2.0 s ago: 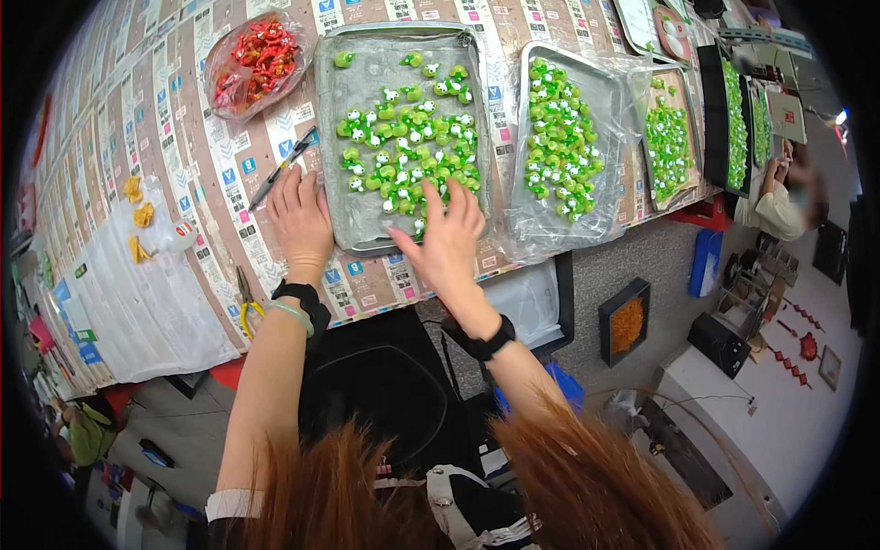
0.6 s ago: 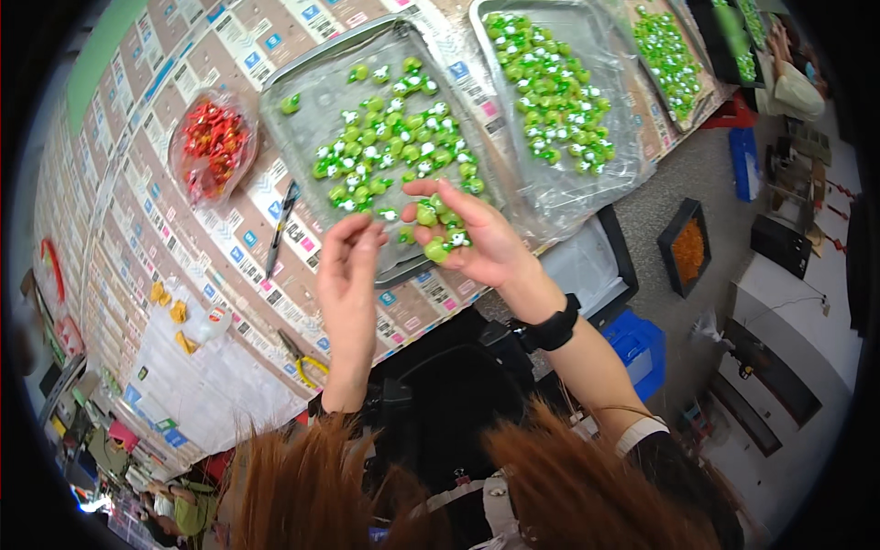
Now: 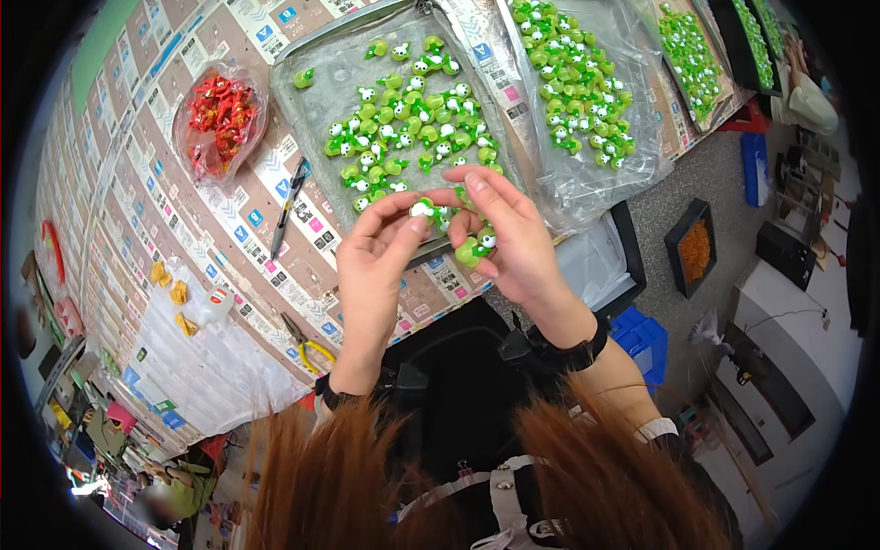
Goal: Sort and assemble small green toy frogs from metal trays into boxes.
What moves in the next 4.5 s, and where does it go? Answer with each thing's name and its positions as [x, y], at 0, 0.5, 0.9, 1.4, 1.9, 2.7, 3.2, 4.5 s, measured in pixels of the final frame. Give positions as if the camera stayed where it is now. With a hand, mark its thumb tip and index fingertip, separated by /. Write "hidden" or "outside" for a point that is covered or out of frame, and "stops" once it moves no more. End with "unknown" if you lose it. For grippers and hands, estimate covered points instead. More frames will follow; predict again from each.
handful of green toy frogs: [461, 231] [469, 238] [471, 243] [466, 257] [476, 232] [482, 247] stops
left hand: [419, 218]/[413, 193] [401, 221]/[436, 216] [410, 221]/[445, 222] [466, 257]/[464, 227] [420, 221]/[449, 210] [456, 236]/[463, 209] [454, 242]/[462, 227] [449, 224]/[468, 219]
right hand: [475, 180]/[450, 180] [460, 236]/[442, 215] [463, 250]/[451, 226] [483, 203]/[436, 206] [520, 200]/[495, 189] [508, 215]/[480, 224] [507, 220]/[480, 219] [523, 204]/[501, 178]

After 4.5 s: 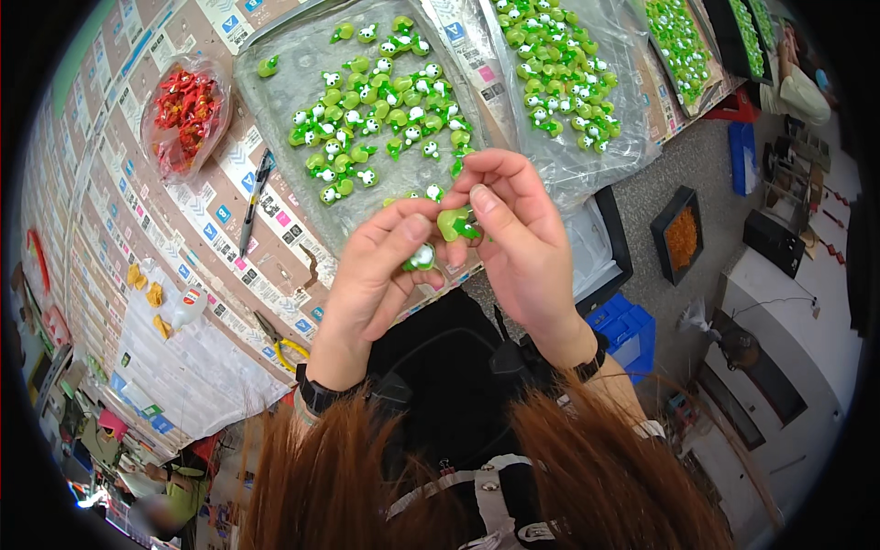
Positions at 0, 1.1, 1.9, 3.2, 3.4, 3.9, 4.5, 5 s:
handful of green toy frogs: [445, 236] [455, 227] [373, 191] hidden hidden hidden hidden hidden
handful of green toy frogs: hidden hidden [588, 100] [530, 172] [503, 203] [494, 200] [483, 239] [485, 246]
left hand: [411, 213]/[434, 207] [406, 208]/[443, 209] [389, 176]/[375, 158] [467, 164]/[476, 151] [475, 185]/[477, 163] [424, 213]/[442, 173] [429, 210]/[441, 188] [473, 237]/[476, 212]
right hand: [492, 188]/[467, 160] [540, 209]/[508, 178] [552, 92]/[588, 68] [536, 132]/[509, 135] [509, 159]/[484, 173] [536, 171]/[505, 158] [471, 212]/[447, 231] [474, 213]/[450, 244]

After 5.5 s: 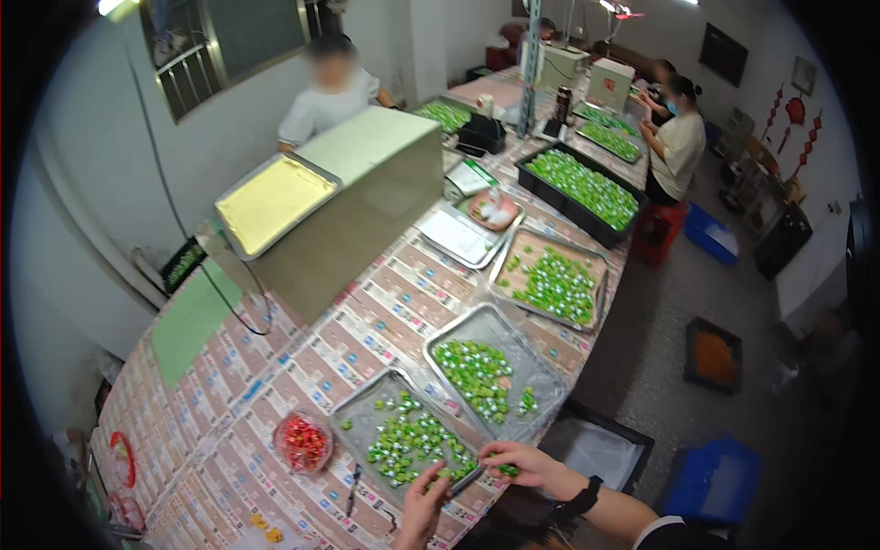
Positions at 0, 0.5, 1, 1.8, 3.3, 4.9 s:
handful of green toy frogs: [503, 470] [487, 475] [493, 491] [481, 480] [498, 473] [480, 475]
left hand: [446, 482]/[443, 465] [462, 473]/[463, 466] [469, 493]/[472, 488] [449, 473]/[468, 470] [469, 485]/[478, 480] [455, 471]/[463, 471]
right hand: [488, 458]/[481, 454] [474, 485]/[472, 475] [484, 498]/[484, 484] [475, 483]/[478, 475] [480, 477]/[482, 477] [486, 448]/[471, 448]

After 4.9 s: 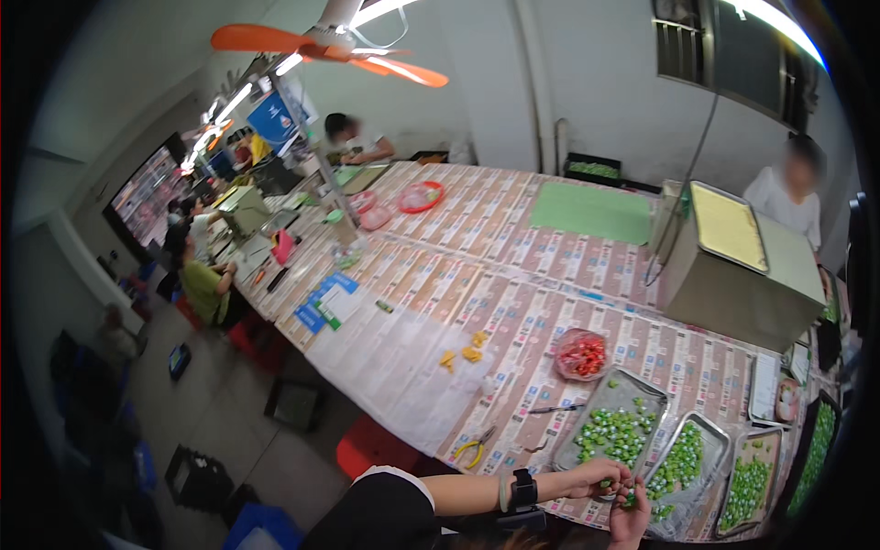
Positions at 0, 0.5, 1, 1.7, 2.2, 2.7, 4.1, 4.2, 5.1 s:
handful of green toy frogs: [622, 492] [606, 477] [619, 475] stops
left hand: [627, 472]/[628, 477] [597, 462]/[598, 465] [625, 454]/[627, 460] [621, 465]/[619, 468] [616, 467]/[618, 467] [616, 485]/[620, 472] [617, 480]/[621, 470] [617, 481]/[621, 471] [622, 468]/[625, 464]
right hand: [643, 486]/[639, 476] [633, 464]/[629, 456] [633, 473]/[629, 464] [630, 477]/[631, 469] [630, 479]/[626, 473] [635, 475]/[628, 471] stops

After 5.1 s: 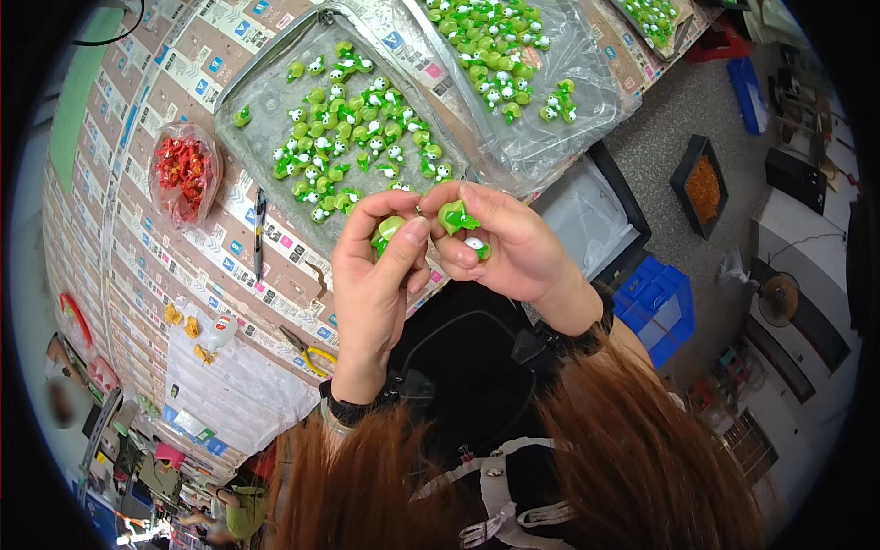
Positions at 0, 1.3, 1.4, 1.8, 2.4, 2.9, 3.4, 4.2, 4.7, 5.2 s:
handful of green toy frogs: [440, 230] [433, 229] [432, 229] [431, 231] [430, 195] hidden hidden hidden hidden hidden
handful of green toy frogs: hidden hidden hidden hidden hidden [503, 73] [525, 60] [493, 209] [481, 210] [480, 220]
left hand: [412, 225]/[409, 201] [434, 233]/[428, 222] [434, 232]/[427, 223] [434, 235]/[427, 226] [397, 192]/[399, 168] [400, 198]/[410, 184] [386, 195]/[394, 182] [447, 208]/[447, 183] [453, 227]/[433, 209] [458, 233]/[433, 218]
right hand: [471, 187]/[426, 205] [478, 187]/[442, 193] [479, 185]/[442, 193] [477, 183]/[440, 194] [459, 195]/[450, 181] [486, 92]/[474, 50] [516, 54]/[514, 44] [473, 180]/[452, 192] [472, 171]/[448, 190] [463, 180]/[442, 204]

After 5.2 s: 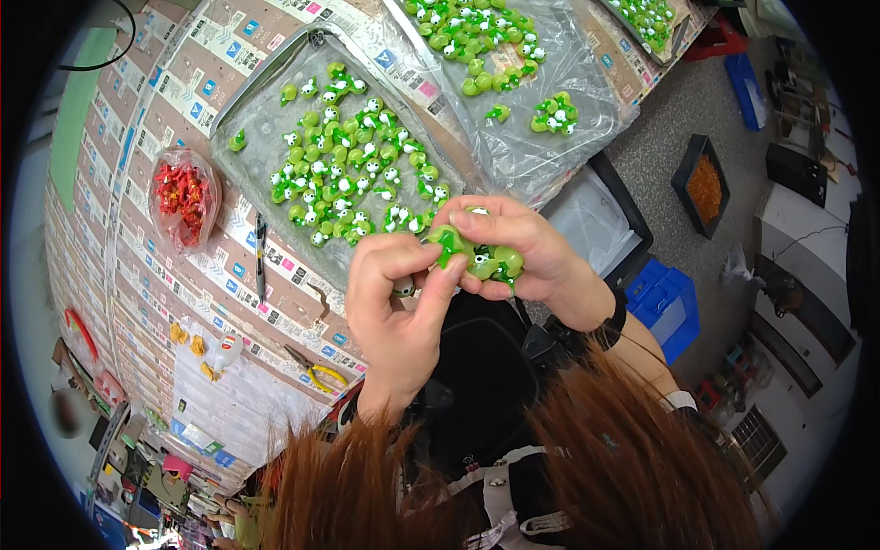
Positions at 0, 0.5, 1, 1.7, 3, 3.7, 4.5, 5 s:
handful of green toy frogs: [477, 252] [474, 260] [472, 265] [466, 255] [510, 317] [571, 376] [570, 348] [543, 314]
left hand: [455, 263]/[430, 251] [460, 271]/[430, 261] [463, 280]/[431, 274] [423, 240]/[426, 218] [340, 247]/[360, 236] [498, 377]/[506, 376] [501, 352]/[507, 352] [485, 290]/[486, 281]
right hand: [459, 210]/[439, 233] [453, 213]/[436, 240] [450, 222]/[433, 248] [460, 190]/[428, 203] [507, 298]/[504, 291] [562, 359]/[557, 360] [563, 337]/[562, 324] [540, 303]/[540, 290]

